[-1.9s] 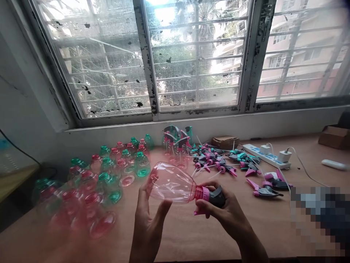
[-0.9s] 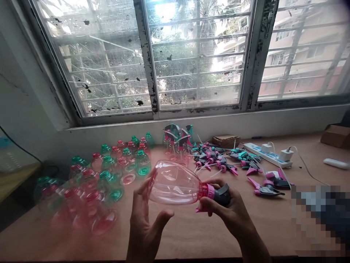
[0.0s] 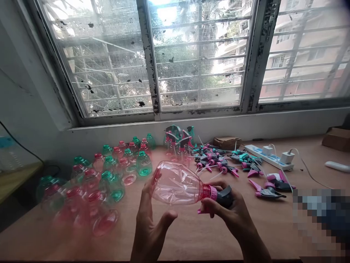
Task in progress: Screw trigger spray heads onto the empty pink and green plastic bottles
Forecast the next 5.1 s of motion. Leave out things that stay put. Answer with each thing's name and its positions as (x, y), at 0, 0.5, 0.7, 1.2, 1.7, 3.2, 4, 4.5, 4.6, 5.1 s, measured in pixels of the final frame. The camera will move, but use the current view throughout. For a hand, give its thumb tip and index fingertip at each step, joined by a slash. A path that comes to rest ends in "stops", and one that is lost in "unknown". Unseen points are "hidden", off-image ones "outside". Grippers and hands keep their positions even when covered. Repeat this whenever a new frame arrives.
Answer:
left hand: (174, 200)/(159, 173) (173, 200)/(157, 174) (168, 195)/(159, 175) (168, 195)/(160, 173) (169, 194)/(159, 174) (173, 194)/(160, 171) (168, 197)/(157, 173) (173, 197)/(157, 175) (170, 195)/(156, 176) (168, 196)/(155, 176)
right hand: (202, 197)/(205, 189) (202, 198)/(205, 188) (204, 194)/(205, 187) (204, 193)/(205, 187) (205, 193)/(205, 187) (202, 194)/(205, 186) (198, 200)/(202, 188) (199, 199)/(203, 189) (198, 200)/(202, 189) (196, 202)/(200, 189)

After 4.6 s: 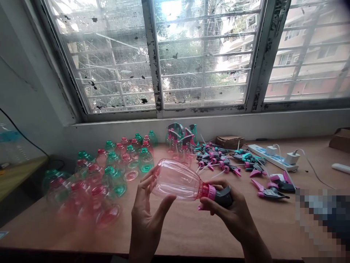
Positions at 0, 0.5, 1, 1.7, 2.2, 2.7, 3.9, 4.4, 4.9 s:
pink plastic bottle: (176, 180) (175, 182) (176, 182) (192, 179) (200, 182) (190, 191) (168, 169) hidden hidden
pink and black trigger spray head: (220, 197) (219, 197) (219, 195) (232, 194) (236, 192) (226, 193) (184, 144) hidden hidden
left hand: (172, 192)/(158, 173) (170, 193)/(157, 172) (168, 192)/(162, 173) (176, 201)/(166, 175) (168, 203)/(166, 179) (169, 200)/(157, 172) (172, 164)/(160, 150) unknown
right hand: (200, 198)/(204, 187) (198, 199)/(202, 187) (203, 191)/(202, 193) (211, 185)/(206, 196) (215, 184)/(210, 201) (202, 191)/(201, 212) (237, 176)/(214, 173) (212, 180)/(202, 183) (209, 180)/(204, 179)

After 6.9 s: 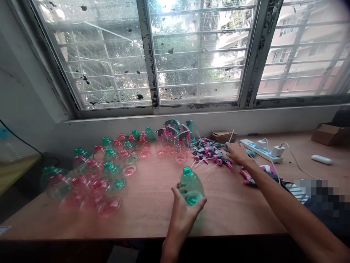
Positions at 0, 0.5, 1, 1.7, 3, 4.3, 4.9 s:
green plastic bottle: (191, 188) (177, 179) (172, 188) (178, 173) (174, 164) (173, 166) (167, 163)
teal and black trigger spray head: (232, 150) (241, 159) (266, 186) (218, 189) (209, 185) stops
left hand: (203, 198)/(184, 184) (184, 187)/(166, 166) (178, 209)/(154, 169) (172, 190)/(156, 162) (165, 177)/(153, 160) (165, 186)/(153, 164) (165, 186)/(150, 165)

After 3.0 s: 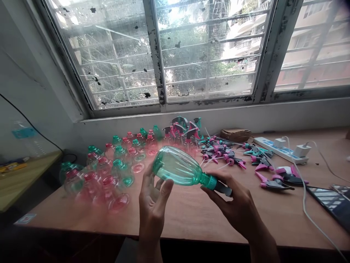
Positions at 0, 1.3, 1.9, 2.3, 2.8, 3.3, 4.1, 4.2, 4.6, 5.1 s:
green plastic bottle: (178, 167) (179, 173) (177, 171) (178, 170) (179, 171) (180, 172) (183, 170) (183, 170) (180, 174) (178, 174)
left hand: (171, 177)/(158, 158) (171, 186)/(159, 163) (171, 186)/(155, 163) (174, 184)/(157, 160) (178, 182)/(159, 162) (183, 180)/(159, 161) (183, 183)/(165, 161) (186, 184)/(164, 161) (184, 187)/(158, 163) (176, 182)/(158, 163)
right hand: (206, 188)/(206, 177) (204, 185)/(204, 185) (200, 187)/(201, 184) (204, 185)/(202, 185) (206, 183)/(203, 181) (205, 183)/(203, 180) (209, 178)/(206, 179) (206, 179)/(204, 179) (206, 182)/(201, 184) (202, 184)/(200, 182)

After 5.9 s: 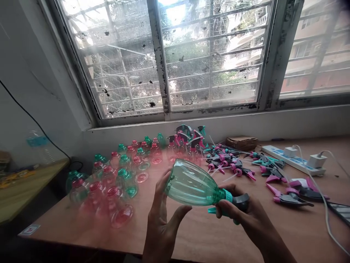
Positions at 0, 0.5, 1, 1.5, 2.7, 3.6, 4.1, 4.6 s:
green plastic bottle: (193, 184) (192, 183) (192, 182) (195, 182) (188, 185) (191, 187) (182, 202) (178, 213)
teal and black trigger spray head: (237, 202) (241, 203) (241, 200) (243, 201) (237, 204) (241, 205) (233, 210) (232, 215)
left hand: (188, 198)/(170, 173) (189, 198)/(168, 172) (185, 195)/(170, 172) (187, 199)/(170, 172) (186, 201)/(166, 173) (181, 207)/(169, 176) (168, 214)/(160, 176) (143, 221)/(162, 179)
right hand: (218, 198)/(216, 197) (223, 198)/(218, 196) (222, 192)/(220, 192) (226, 196)/(221, 191) (215, 201)/(216, 194) (222, 201)/(220, 194) (212, 211)/(211, 204) (208, 219)/(208, 210)

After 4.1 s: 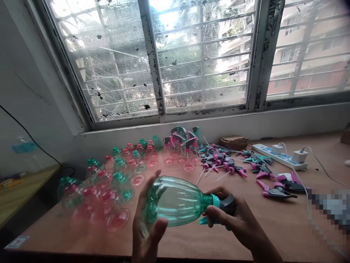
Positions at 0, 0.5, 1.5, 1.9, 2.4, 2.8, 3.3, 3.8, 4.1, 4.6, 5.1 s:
green plastic bottle: (176, 201) (173, 212) (182, 209) (185, 201) (181, 197) (180, 197) (181, 192) (179, 198) (184, 199) (180, 197) (178, 200)
left hand: (162, 212)/(155, 177) (139, 220)/(156, 180) (175, 229)/(158, 182) (179, 213)/(173, 187) (166, 204)/(159, 176) (165, 195)/(159, 174) (171, 192)/(159, 173) (171, 196)/(161, 174) (182, 218)/(157, 179) (172, 208)/(161, 181) (177, 211)/(158, 176)
right hand: (205, 207)/(204, 202) (201, 216)/(201, 208) (208, 213)/(207, 203) (209, 209)/(208, 200) (208, 207)/(208, 198) (207, 208)/(206, 199) (209, 203)/(207, 195) (205, 211)/(205, 200) (213, 203)/(209, 198) (206, 208)/(206, 199) (207, 209)/(207, 202)

